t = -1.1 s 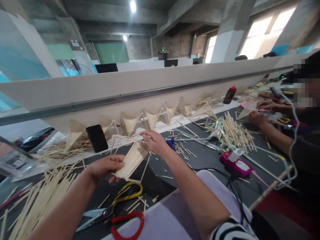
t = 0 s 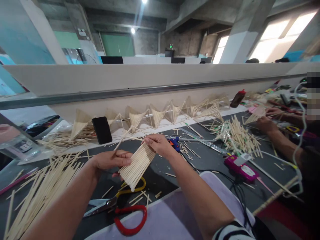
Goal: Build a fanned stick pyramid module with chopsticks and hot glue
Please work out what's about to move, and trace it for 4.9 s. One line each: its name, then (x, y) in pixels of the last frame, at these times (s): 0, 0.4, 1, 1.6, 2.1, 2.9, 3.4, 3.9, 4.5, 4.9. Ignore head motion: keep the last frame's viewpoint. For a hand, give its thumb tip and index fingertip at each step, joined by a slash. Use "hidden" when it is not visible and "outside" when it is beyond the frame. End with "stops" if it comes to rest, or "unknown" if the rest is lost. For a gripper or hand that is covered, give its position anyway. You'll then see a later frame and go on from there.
fanned chopstick pyramid module: (136, 165) (136, 149) (113, 151) (121, 148) (140, 143) (144, 146) (144, 147) (139, 148) (142, 149) (143, 142)
left hand: (132, 164)/(133, 168) (127, 147)/(127, 156) (105, 147)/(109, 151) (118, 141)/(121, 144) (141, 138)/(143, 140) (147, 139)/(150, 142) (146, 143)/(149, 142) (118, 126)/(119, 124) (134, 135)/(135, 133) (133, 129)/(135, 127)
right hand: (145, 140)/(142, 145) (160, 126)/(155, 124) (144, 158)/(145, 150) (136, 183)/(131, 178) unknown

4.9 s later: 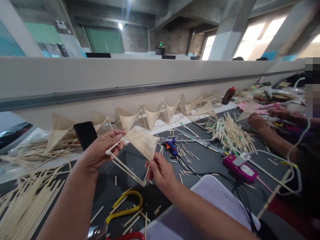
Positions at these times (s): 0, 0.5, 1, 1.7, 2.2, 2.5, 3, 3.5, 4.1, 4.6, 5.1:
fanned chopstick pyramid module: (137, 151) (138, 146) (138, 145) (137, 147) (136, 148) (137, 149) (135, 148) (137, 150) (137, 150) (130, 150) (135, 148)
left hand: (123, 137)/(126, 134) (121, 137)/(125, 134) (122, 138)/(124, 141) (124, 138)/(122, 145) (124, 139)/(121, 147) (123, 139)/(121, 147) (120, 139)/(120, 149) (126, 140)/(122, 147) (123, 138)/(123, 147) (117, 140)/(116, 149) (121, 138)/(120, 146)
right hand: (151, 162)/(148, 164) (156, 163)/(151, 165) (156, 165)/(151, 165) (154, 163)/(150, 160) (154, 163)/(150, 165) (153, 163)/(150, 165) (152, 168)/(148, 166) (152, 165)/(150, 166) (151, 169)/(148, 167) (153, 169)/(149, 164) (161, 153)/(157, 153)

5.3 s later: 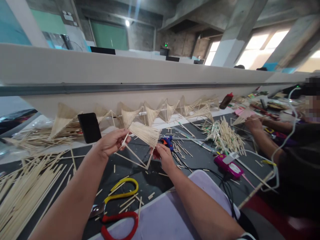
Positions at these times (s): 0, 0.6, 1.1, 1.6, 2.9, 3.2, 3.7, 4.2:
fanned chopstick pyramid module: (142, 142) (138, 144) (137, 149) (136, 151) (134, 149) (133, 152) (133, 152) (129, 148)
left hand: (130, 131)/(131, 135) (129, 133)/(129, 139) (129, 136)/(127, 141) (127, 139)/(125, 141) (122, 142)/(121, 146) (120, 147)/(119, 149) (119, 143)/(119, 143) (116, 141)/(114, 144)
right hand: (156, 145)/(151, 149) (152, 145)/(151, 147) (151, 145)/(149, 146) (149, 147)/(146, 146) (145, 149)/(142, 142) (145, 150)/(141, 143) (145, 149)/(140, 148) (147, 153)/(144, 159)

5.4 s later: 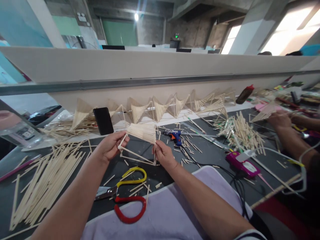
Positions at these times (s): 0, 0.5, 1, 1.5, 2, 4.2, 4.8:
left hand: (127, 133)/(127, 135) (128, 133)/(130, 131) (127, 134)/(129, 133) (128, 135)/(130, 134) (119, 134)/(119, 131) unknown
right hand: (155, 146)/(151, 148) (155, 141)/(152, 141) (154, 139)/(151, 140) (153, 140)/(150, 139) (153, 144)/(151, 141) (162, 142)/(160, 135) (176, 131)/(173, 144)

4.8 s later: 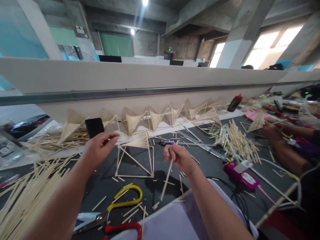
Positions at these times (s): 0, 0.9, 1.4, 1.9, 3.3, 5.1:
single wooden chopstick: (169, 172) (162, 173) (163, 172) (163, 172) (142, 151) (135, 148)
left hand: (120, 141)/(121, 138) (126, 143)/(128, 142) (124, 139)/(127, 137) (125, 141)/(126, 136) (123, 142)/(122, 141) (124, 145)/(121, 143)
right hand: (173, 144)/(171, 158) (153, 149)/(152, 153) (156, 152)/(155, 158) (156, 153)/(155, 158) (159, 152)/(157, 151) (151, 157)/(148, 159)

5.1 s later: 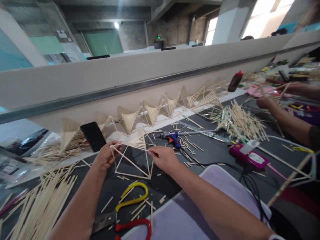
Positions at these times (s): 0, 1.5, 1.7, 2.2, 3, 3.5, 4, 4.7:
single wooden chopstick: (134, 147) (139, 152) (140, 147) stops
right hand: (151, 153)/(148, 155) (153, 149)/(152, 150) (155, 149)/(151, 151) (151, 151)/(146, 152) (150, 150)/(146, 151) stops

